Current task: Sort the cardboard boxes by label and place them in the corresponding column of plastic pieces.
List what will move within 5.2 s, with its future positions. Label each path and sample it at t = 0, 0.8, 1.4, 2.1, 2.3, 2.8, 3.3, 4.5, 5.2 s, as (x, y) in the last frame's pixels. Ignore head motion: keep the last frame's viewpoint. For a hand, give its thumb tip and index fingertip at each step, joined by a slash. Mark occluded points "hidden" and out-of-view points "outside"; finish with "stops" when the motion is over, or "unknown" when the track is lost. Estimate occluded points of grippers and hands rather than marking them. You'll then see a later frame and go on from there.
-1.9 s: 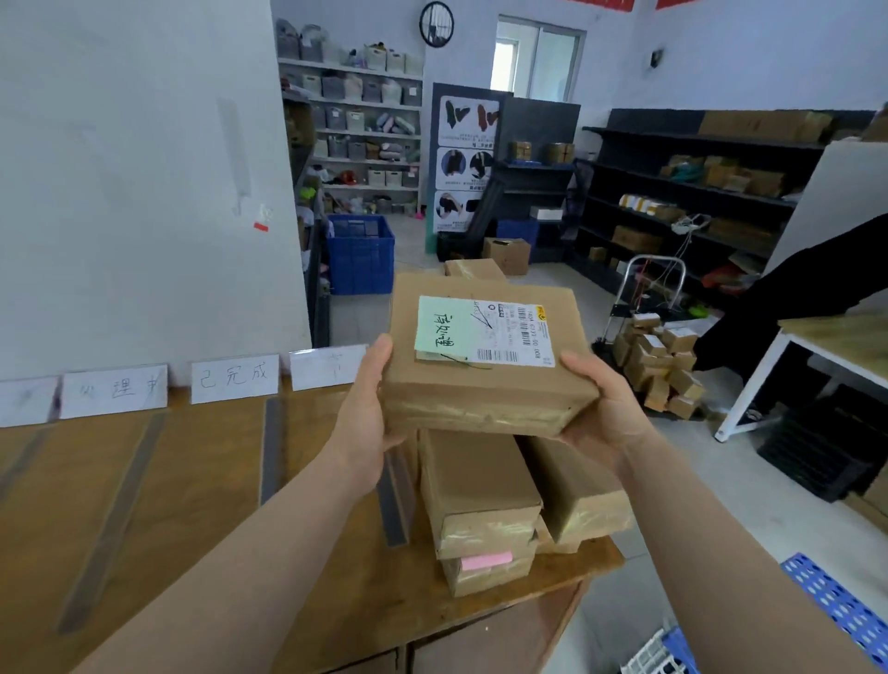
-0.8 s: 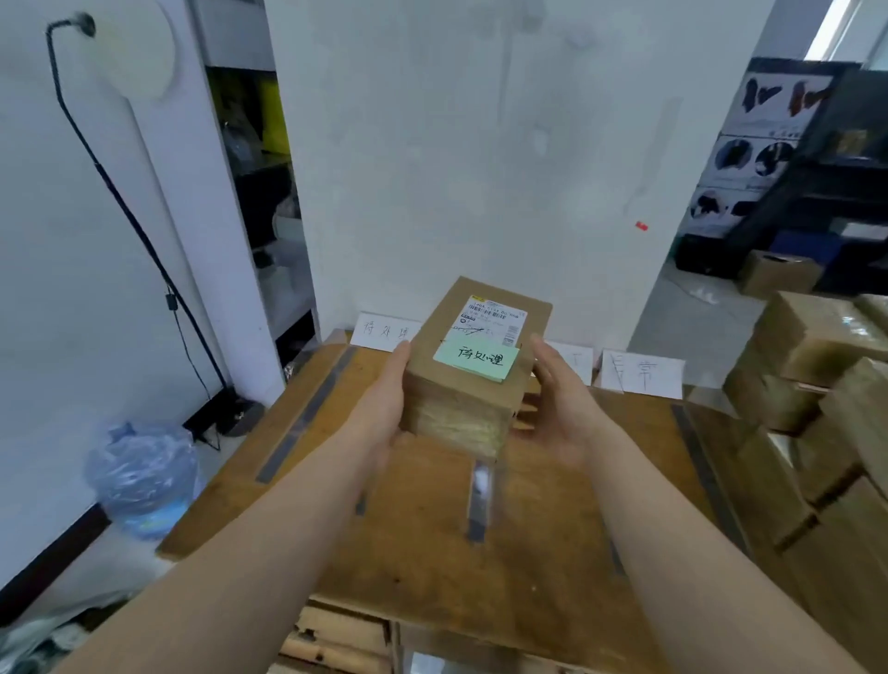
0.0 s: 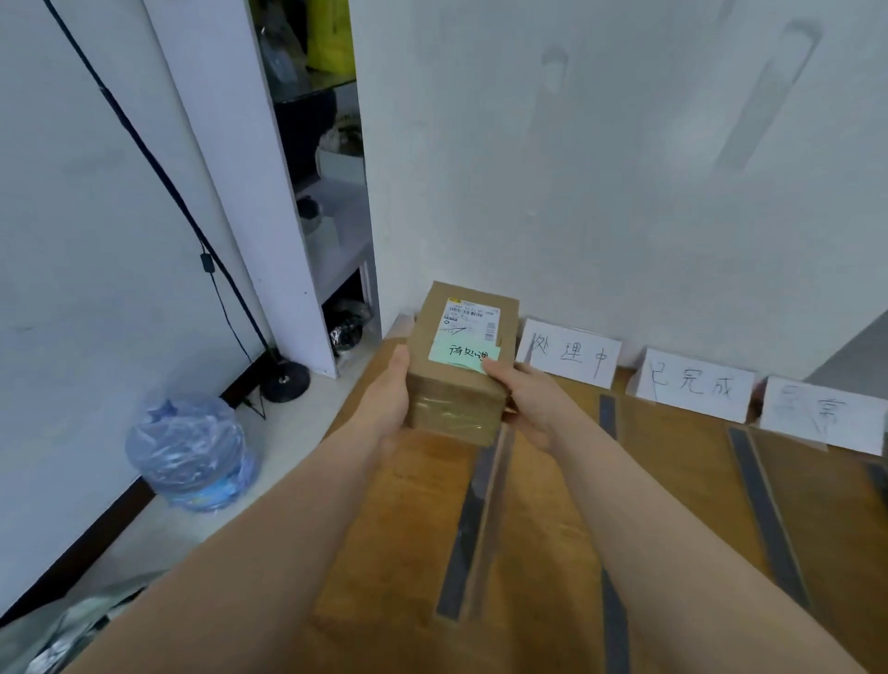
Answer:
left hand: (403, 345)/(433, 362) (404, 363)/(415, 374) (409, 370)/(421, 381) (451, 339)/(456, 320) (504, 342)/(512, 327) outside outside outside outside
right hand: (481, 364)/(479, 363) (457, 374)/(468, 368) (462, 387)/(474, 376) (512, 363)/(526, 346) (576, 382)/(593, 361) outside outside outside outside

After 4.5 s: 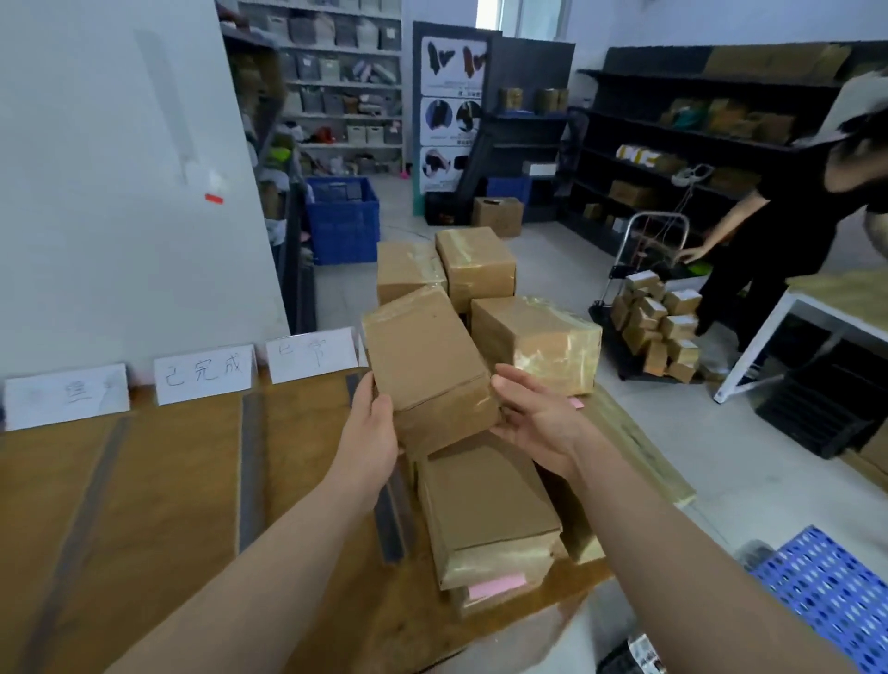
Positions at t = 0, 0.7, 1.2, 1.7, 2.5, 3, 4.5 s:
cardboard box with green note: (427, 370) (420, 370) (343, 385) outside outside outside outside
left hand: (381, 383)/(376, 364) (394, 373)/(411, 373) (259, 394)/(274, 380) outside outside outside outside
right hand: (488, 386)/(487, 372) (473, 369)/(454, 371) (392, 391)/(384, 369) (57, 437)/(44, 406) outside outside outside

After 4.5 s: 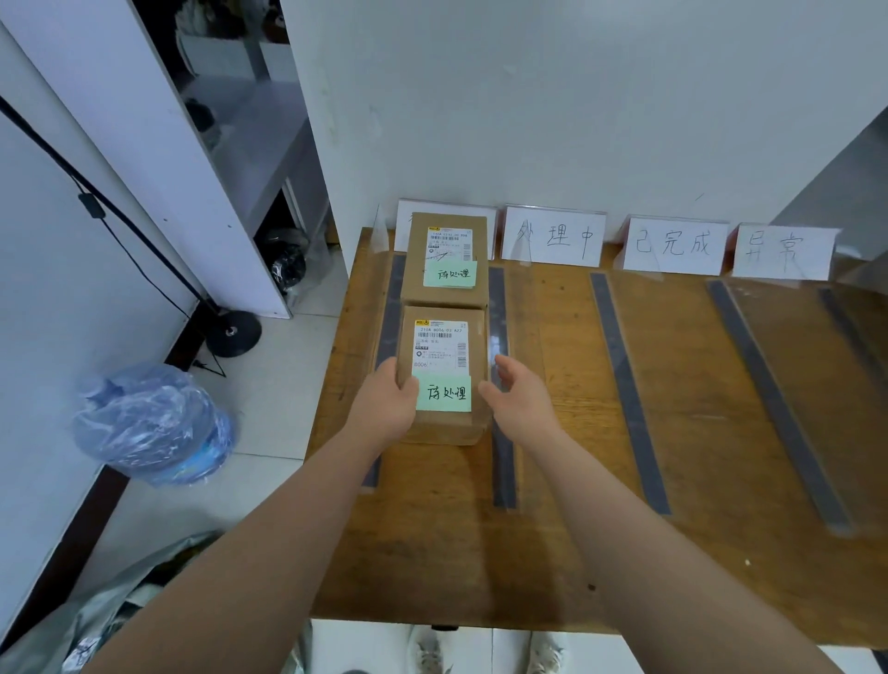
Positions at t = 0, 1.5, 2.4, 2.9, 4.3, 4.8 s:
left hand: (414, 373)/(405, 360) outside outside outside outside outside
right hand: (481, 381)/(498, 349) outside outside outside outside outside

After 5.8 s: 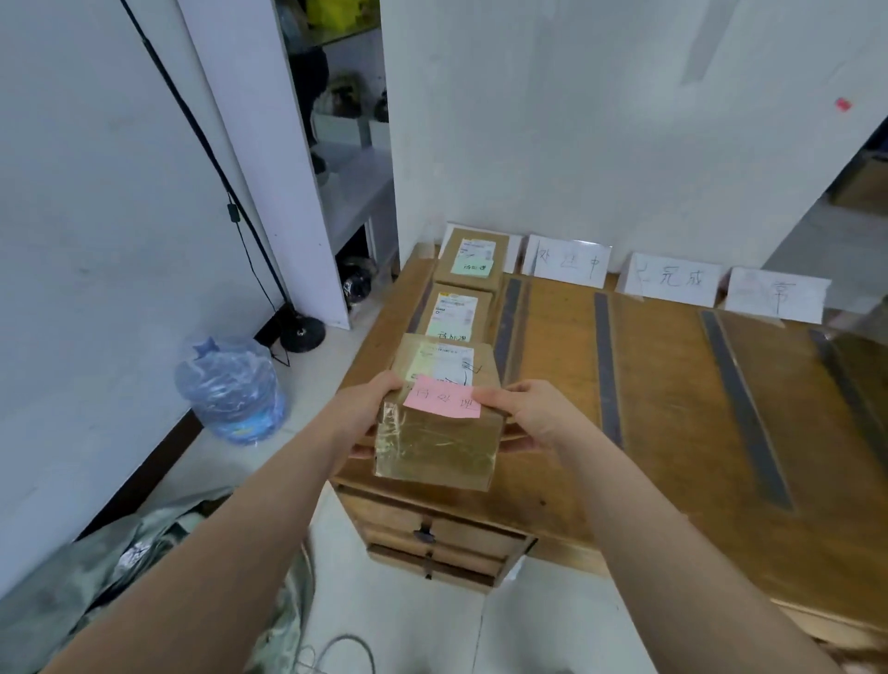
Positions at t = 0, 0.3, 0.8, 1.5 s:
taped cardboard box with pink note: (440, 411) (416, 427) (421, 415) (416, 419)
left hand: (404, 378)/(414, 407) (393, 410)/(402, 423) (391, 434)/(391, 419) (534, 369)/(533, 341)
right hand: (469, 396)/(489, 396) (445, 430)/(466, 427) (445, 447)/(464, 434) (633, 416)/(656, 381)

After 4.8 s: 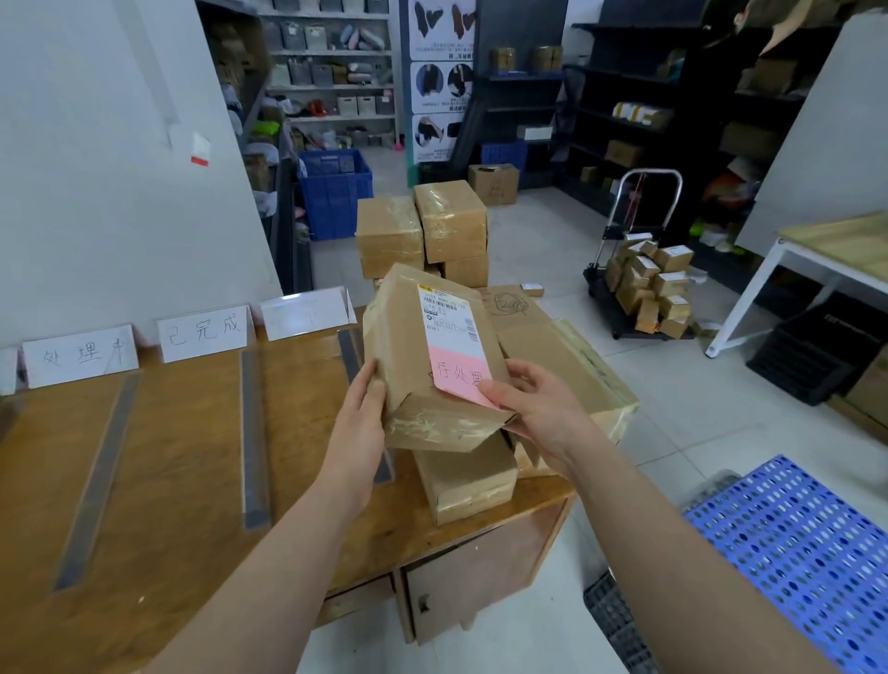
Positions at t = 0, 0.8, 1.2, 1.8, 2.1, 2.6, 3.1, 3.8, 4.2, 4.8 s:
cardboard box with pink note: (437, 359) (293, 364) (104, 386) outside outside outside outside outside outside outside
left hand: (382, 373)/(378, 355) (204, 376)/(202, 373) outside outside outside outside outside outside outside (114, 442)/(151, 403)
right hand: (476, 388)/(496, 364) (295, 365)/(322, 330) (26, 391)/(84, 355) outside outside outside outside outside outside (204, 464)/(251, 422)

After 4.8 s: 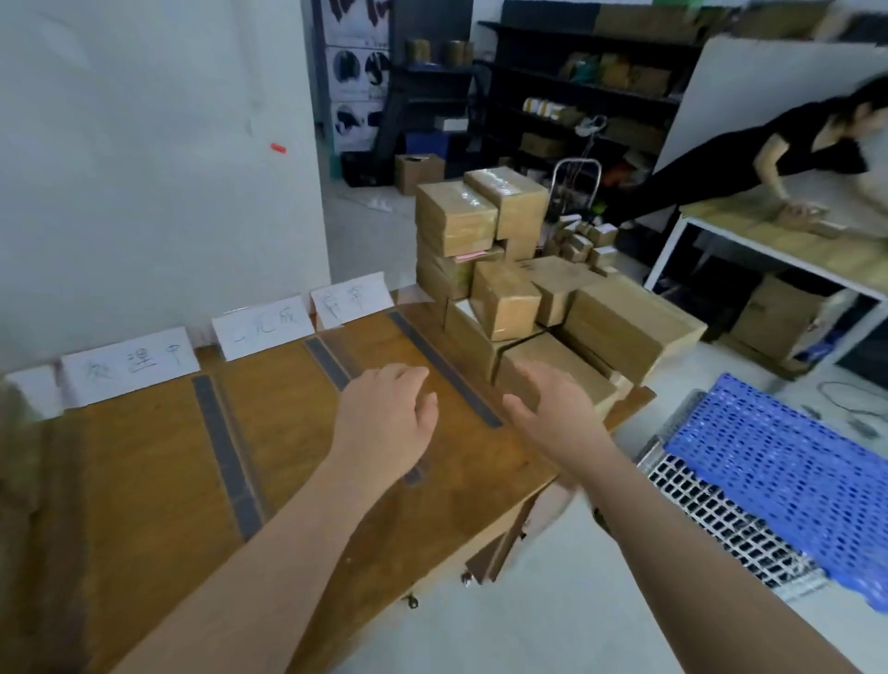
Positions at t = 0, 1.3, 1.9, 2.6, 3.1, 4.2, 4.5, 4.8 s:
taped cardboard box with green note: (634, 327) (644, 326) (655, 300) (637, 328) (604, 315) (207, 404) (151, 394) (133, 392)
left hand: (436, 385)/(428, 357) (650, 320)/(614, 295) (698, 284)/(635, 301) (653, 314)/(629, 327) (616, 317)/(577, 322) (140, 418)/(191, 423) (76, 394)/(99, 392) (72, 389)/(79, 384)
right hand: (504, 394)/(513, 361) (689, 325)/(683, 335) (691, 289)/(674, 289) (675, 322)/(662, 312) (654, 295)/(642, 290) (259, 363)/(250, 357) (190, 357)/(189, 353) (166, 363)/(165, 357)

